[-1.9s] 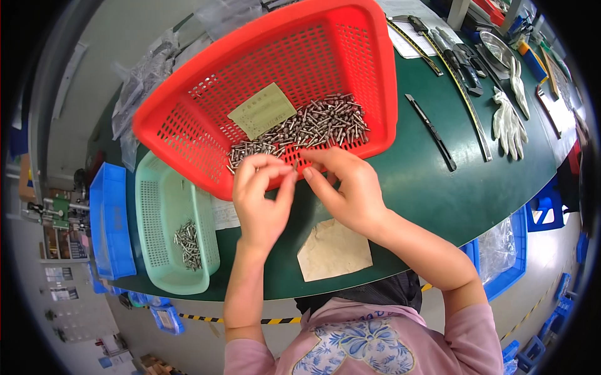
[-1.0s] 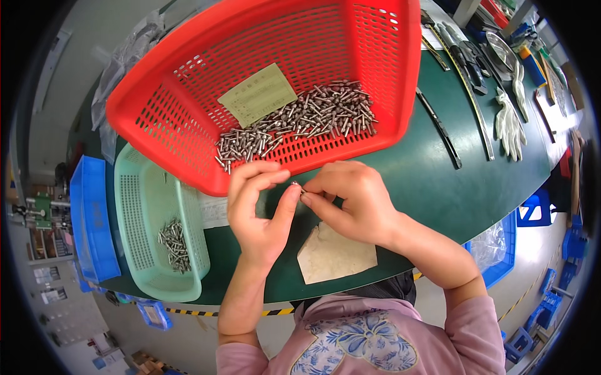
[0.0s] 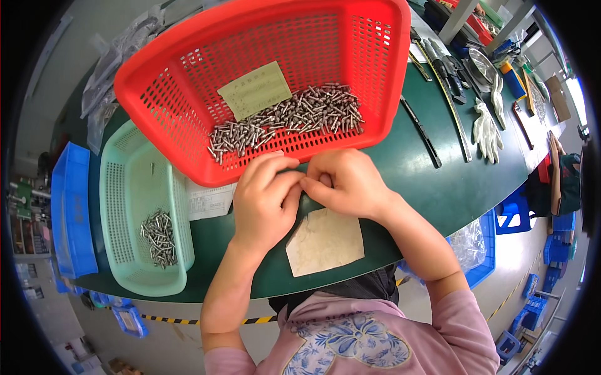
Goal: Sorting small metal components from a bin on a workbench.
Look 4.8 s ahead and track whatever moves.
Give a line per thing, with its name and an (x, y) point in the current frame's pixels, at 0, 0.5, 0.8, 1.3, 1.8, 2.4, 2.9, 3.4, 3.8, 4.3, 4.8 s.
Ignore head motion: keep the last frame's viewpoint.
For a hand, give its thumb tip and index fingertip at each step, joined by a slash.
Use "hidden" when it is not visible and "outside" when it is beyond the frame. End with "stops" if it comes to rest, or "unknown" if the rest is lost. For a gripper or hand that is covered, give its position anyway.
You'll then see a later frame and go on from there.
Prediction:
small steel pin: hidden hidden (247, 150) (289, 178) (288, 187) (285, 185) (285, 184) (284, 183) (286, 190) stops
small steel pin: (275, 176) (269, 173) (275, 176) (297, 176) (296, 181) (293, 183) (293, 184) (294, 181) (295, 187) stops
left hand: (294, 182)/(296, 176) (233, 151)/(227, 152) (252, 155)/(247, 150) (293, 192)/(290, 183) (288, 203)/(286, 186) (280, 201)/(283, 188) (275, 196)/(284, 191) (278, 197)/(284, 190) (284, 203)/(284, 187) stops
right hand: (313, 186)/(320, 184) (283, 180)/(289, 171) (287, 175)/(291, 170) (299, 180)/(304, 180) (302, 185)/(300, 186) (302, 187)/(300, 194) (300, 186)/(297, 197) (303, 181)/(300, 197) (299, 189)/(300, 191) (298, 196)/(299, 192) (298, 197)/(300, 191)

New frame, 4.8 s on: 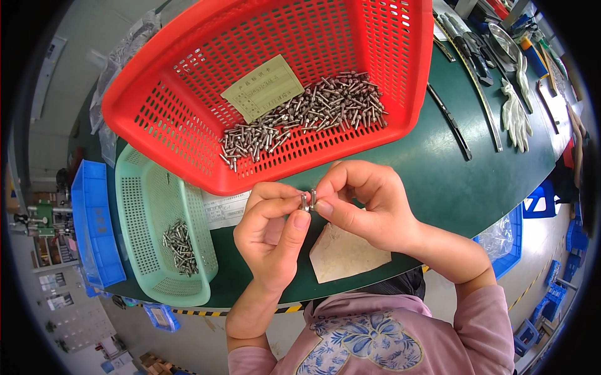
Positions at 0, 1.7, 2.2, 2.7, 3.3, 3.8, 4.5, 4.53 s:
small steel pin: (304, 202) (309, 226) (320, 208) hidden hidden hidden hidden hidden
small steel pin: (313, 199) (317, 223) (327, 197) hidden hidden hidden hidden hidden
bunch of three steel pins: hidden hidden hidden hidden hidden (266, 157) (302, 170) (299, 169)
left hand: (305, 217)/(302, 202) (306, 223)/(302, 205) (321, 216)/(314, 201) (161, 255)/(138, 246) (278, 120)/(271, 116) (268, 161)/(262, 152) (292, 176)/(302, 169) (289, 176)/(300, 171)
right hand: (318, 209)/(320, 201) (320, 218)/(323, 208) (323, 217)/(335, 203) (302, 234)/(314, 231) (299, 237)/(297, 227) (325, 166)/(326, 161) (313, 181)/(315, 171) (312, 182)/(314, 171)

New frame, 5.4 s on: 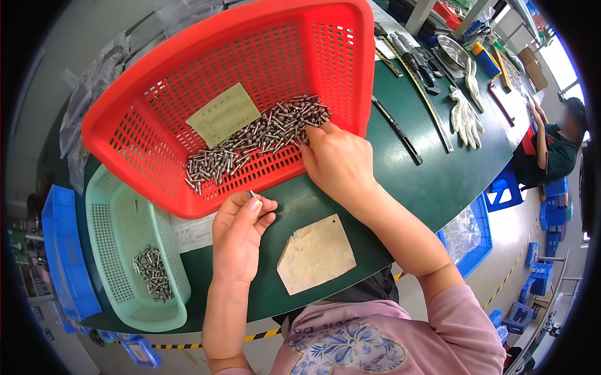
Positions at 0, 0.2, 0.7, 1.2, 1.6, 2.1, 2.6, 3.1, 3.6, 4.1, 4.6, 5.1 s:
bunch of three steel pins: (253, 195) (252, 194) (259, 192) (262, 199) (268, 201) (276, 205) (274, 203) (283, 217) (283, 215) (286, 222) (289, 250) (289, 248)
left hand: (250, 203)/(255, 199) (250, 202)/(254, 198) (254, 198)/(260, 193) (257, 201)/(262, 199) (262, 205)/(265, 202) (266, 207)/(274, 206) (272, 207)/(278, 203) (272, 214)/(281, 212) (250, 206)/(279, 204) (253, 221)/(247, 205) (291, 245)/(290, 234) (285, 237)/(291, 231)
right hand: (308, 146)/(312, 140) (307, 141)/(316, 142) (287, 159)/(291, 154) (273, 210)/(266, 191) (282, 207)/(266, 185) (285, 213)/(271, 193) (286, 207)/(271, 191) (282, 225)/(264, 197) (278, 228)/(272, 196) (277, 237)/(274, 203) (281, 266)/(266, 237) (283, 264)/(268, 234)

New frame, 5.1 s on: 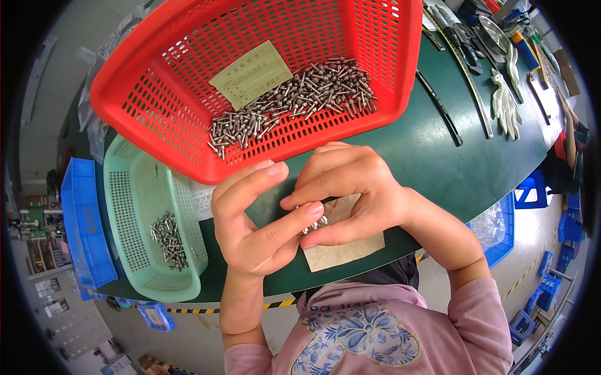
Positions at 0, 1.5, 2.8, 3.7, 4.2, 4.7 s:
bunch of three steel pins: (316, 223) (318, 215) (308, 200) (177, 228) hidden hidden
left hand: (313, 210)/(320, 204) (313, 206)/(312, 197) (316, 211)/(323, 198) (175, 224)/(166, 207) (292, 156)/(289, 135) (337, 110)/(351, 104)
right hand: (308, 239)/(294, 206) (311, 234)/(296, 199) (316, 199)/(301, 175) (298, 202)/(315, 191) (348, 166)/(354, 165) (375, 131)/(380, 131)

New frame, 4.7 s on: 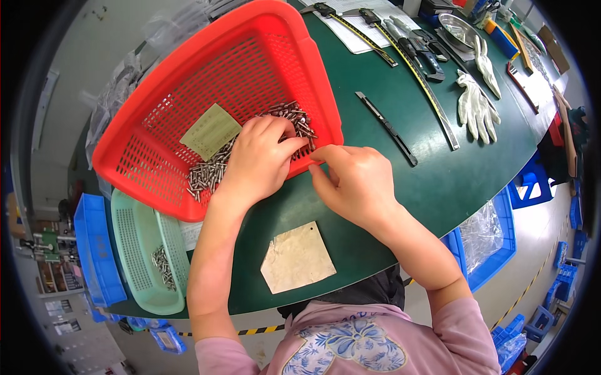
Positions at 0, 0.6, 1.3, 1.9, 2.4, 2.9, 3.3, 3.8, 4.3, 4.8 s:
bunch of three steel pins: hidden hidden hidden (277, 204) (258, 213) (268, 229) (268, 229) (263, 221) (266, 215) (264, 216)
left hand: (287, 150)/(300, 143) (285, 151)/(288, 144) (285, 139)/(283, 137) (270, 203)/(277, 201) (248, 208)/(258, 210) (264, 224)/(271, 224) (258, 223)/(270, 225) (241, 221)/(260, 221) (225, 221)/(242, 212) (235, 225)/(251, 219)

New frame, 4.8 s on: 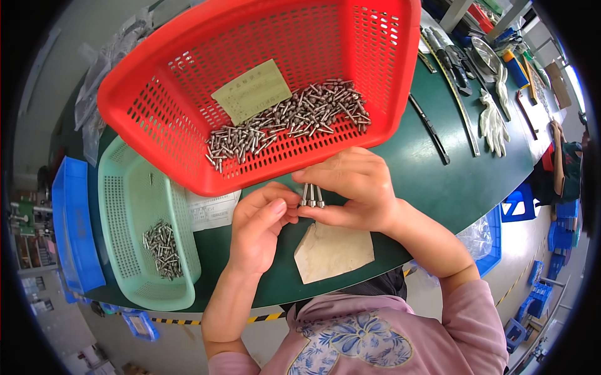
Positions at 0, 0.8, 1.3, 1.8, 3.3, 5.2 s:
bunch of three steel pins: (312, 196) (313, 213) (311, 215) (313, 216) (305, 219) hidden
left hand: (273, 203)/(290, 199) (290, 219)/(295, 222) (290, 223)/(295, 224) (290, 224)/(296, 225) (310, 229)/(317, 215) (234, 195)/(223, 175)
right hand: (305, 209)/(302, 178) (301, 232)/(302, 194) (301, 231)/(301, 197) (303, 232)/(301, 198) (307, 220)/(297, 191) unknown

